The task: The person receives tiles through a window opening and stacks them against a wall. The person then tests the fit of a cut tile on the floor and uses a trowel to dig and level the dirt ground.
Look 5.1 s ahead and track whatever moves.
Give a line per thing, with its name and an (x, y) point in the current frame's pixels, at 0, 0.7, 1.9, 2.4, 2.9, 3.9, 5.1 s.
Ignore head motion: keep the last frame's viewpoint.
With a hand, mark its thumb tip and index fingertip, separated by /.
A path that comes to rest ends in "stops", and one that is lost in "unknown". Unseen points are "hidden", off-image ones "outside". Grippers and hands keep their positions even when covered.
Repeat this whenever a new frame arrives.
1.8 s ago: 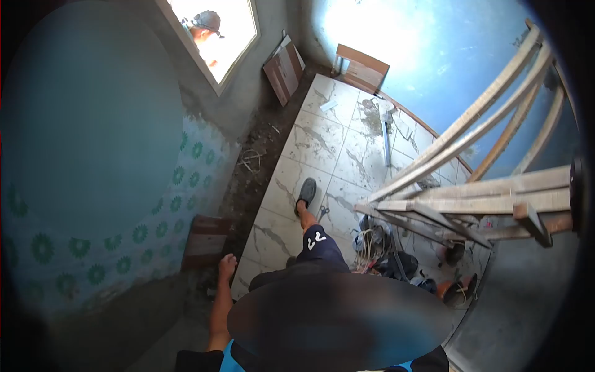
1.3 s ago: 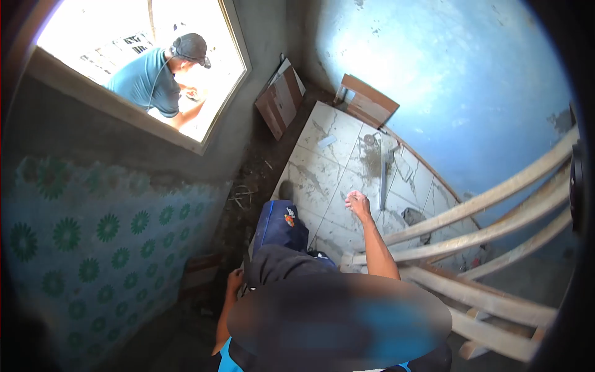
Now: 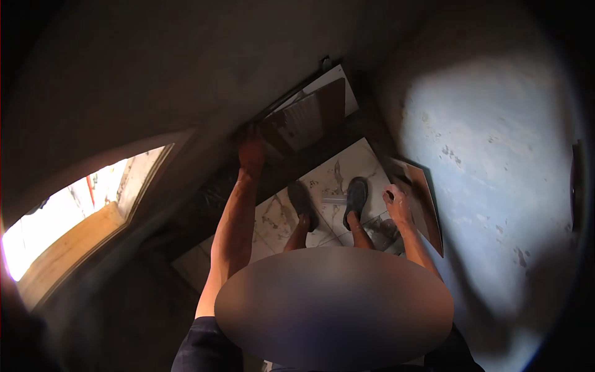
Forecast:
notched white marble tile: hidden hidden (337, 112) (337, 168) hidden hidden hidden
rectangular white marble tile: (327, 82) (307, 105) (322, 127) (331, 149) hidden hidden hidden
brown wood-pattern tile: (305, 117) (301, 140) (311, 153) (286, 143) (306, 119) (320, 114) hidden
left hand: (258, 136)/(255, 127) (266, 159)/(269, 147) (278, 183)/(283, 174) (267, 148)/(269, 138) (263, 134)/(264, 124) (314, 280)/(308, 272) (249, 354)/(250, 345)
right hand: (384, 194)/(387, 190) (323, 101)/(313, 91) (335, 111)/(335, 112) (451, 223)/(429, 186) (407, 291)/(407, 273) (400, 251)/(416, 234) (406, 296)/(417, 290)

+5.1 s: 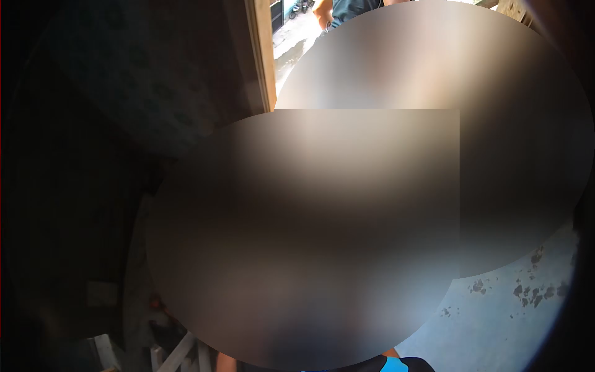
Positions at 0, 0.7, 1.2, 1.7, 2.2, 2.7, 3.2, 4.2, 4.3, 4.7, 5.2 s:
notched white marble tile: hidden hidden (179, 207) (134, 224) (109, 234) (93, 247) (90, 254) (85, 266) (85, 268) (83, 297) (83, 351)
rectangular white marble tile: hidden hidden (126, 287) (105, 292) (93, 296) (99, 298) (106, 299) (101, 299) stops
left hand: (231, 318)/(229, 313) (160, 309)/(160, 304) (115, 292)/(119, 290) (94, 294)/(98, 293) (84, 297)/(88, 296) (91, 299)/(94, 298) (100, 301)/(102, 300) (95, 298)/(98, 301) (101, 304)/(104, 306) (126, 359)/(128, 360) (76, 349)/(82, 350)
right hand: (375, 327)/(380, 328) (287, 256)/(295, 257) (186, 204)/(191, 202) (130, 206)/(134, 200) (116, 226)/(117, 223) (89, 247)/(89, 244) (86, 258)/(85, 256) (81, 269)/(81, 265) (82, 269)/(81, 265) (80, 293)/(79, 287) (81, 344)/(80, 341)

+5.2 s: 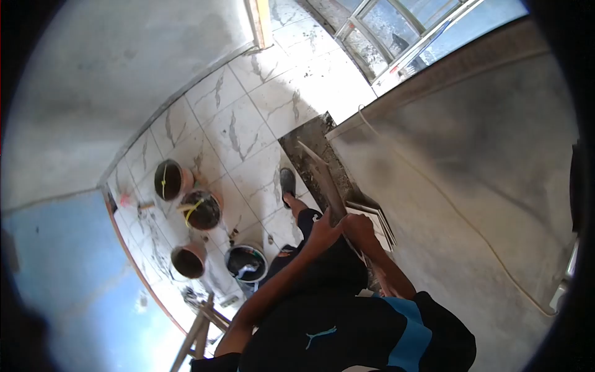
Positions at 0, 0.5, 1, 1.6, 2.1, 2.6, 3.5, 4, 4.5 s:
notched white marble tile: (329, 191) (268, 104) (258, 72) (289, 53) (301, 72) (303, 101) (301, 115) (316, 112) (300, 120)
left hand: (345, 218)/(332, 211) (264, 116)/(262, 122) (240, 56)/(243, 61) (281, 6)/(280, 22) (322, 36)/(310, 40) (324, 74)/(316, 71) (316, 87)/(310, 84) stops
right hand: (344, 224)/(349, 223) (272, 143)/(279, 141) (276, 132)/(263, 145) (261, 109)/(246, 115) (264, 98)/(250, 96) (270, 117)/(260, 115) (270, 128)/(265, 123) (312, 91)/(313, 92) (269, 131)/(264, 126)

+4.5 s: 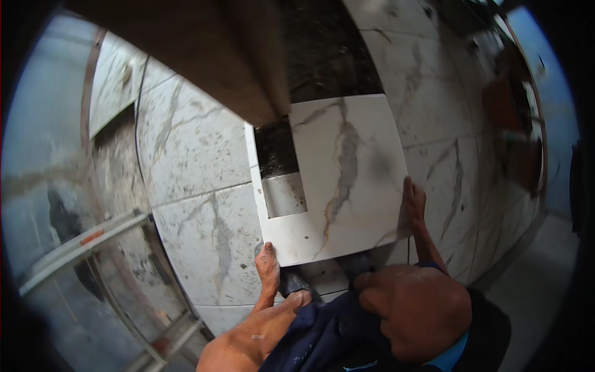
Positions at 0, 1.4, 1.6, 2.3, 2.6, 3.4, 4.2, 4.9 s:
notched white marble tile: (330, 181) (336, 161) (330, 164) (325, 163) (324, 161) (323, 156) (321, 167) (324, 171)
left hand: (267, 244)/(276, 252) (265, 228)/(268, 237) (263, 225)/(267, 231) (264, 223)/(269, 223) (266, 221)/(269, 220) (266, 219)/(269, 219) (266, 229)/(270, 228) (270, 230)/(273, 230)
right hand: (409, 178)/(406, 194) (408, 163)/(405, 175) (407, 161)/(403, 174) (406, 158)/(403, 171) (404, 154)/(399, 162) (403, 151)/(399, 158) (404, 161)/(399, 169) (404, 160)/(399, 167)

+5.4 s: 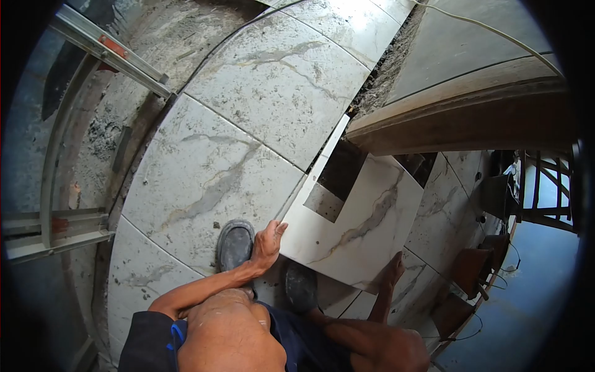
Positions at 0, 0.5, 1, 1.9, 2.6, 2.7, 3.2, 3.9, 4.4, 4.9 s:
notched white marble tile: (354, 216) (346, 226) (343, 231) (345, 230) (345, 226) (346, 225) (349, 225) (348, 223) (354, 219) (360, 206)
left hand: (285, 225)/(280, 228) (277, 246)/(270, 245) (283, 228)/(264, 229) (336, 83)/(335, 78) (352, 113)/(348, 108) (350, 105)/(346, 102) (285, 224)/(275, 223) (284, 223)/(279, 226) (289, 218)/(285, 219) (298, 200)/(294, 203)
right hand: (401, 253)/(389, 256) (399, 265)/(388, 276) (397, 267)/(386, 279) (395, 266)/(384, 276) (396, 265)/(385, 275) (396, 265)/(385, 275) (395, 265)/(384, 275) (393, 262)/(382, 269) (399, 261)/(387, 265) (402, 249)/(390, 254)

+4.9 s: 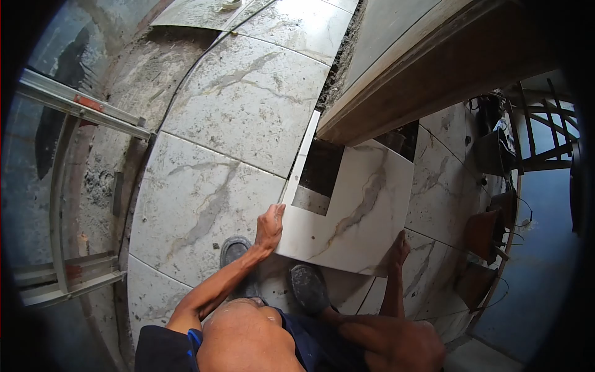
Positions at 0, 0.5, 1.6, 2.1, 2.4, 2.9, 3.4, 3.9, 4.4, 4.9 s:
notched white marble tile: (348, 199) (353, 187) (358, 168) (361, 162) (360, 163) (359, 163) (357, 163) (362, 167) stops
left hand: (283, 206)/(281, 210) (291, 180)/(287, 185) (302, 150)/(295, 160) (307, 137)/(300, 146) (308, 137)/(300, 145) (310, 137)/(299, 143) (304, 148)/(295, 142) (308, 147)/(301, 143) (307, 149)/(302, 144) (302, 148)/(300, 144)
right hand: (403, 231)/(394, 239) (407, 213)/(397, 223) (412, 190)/(403, 198) (415, 180)/(407, 189) stops

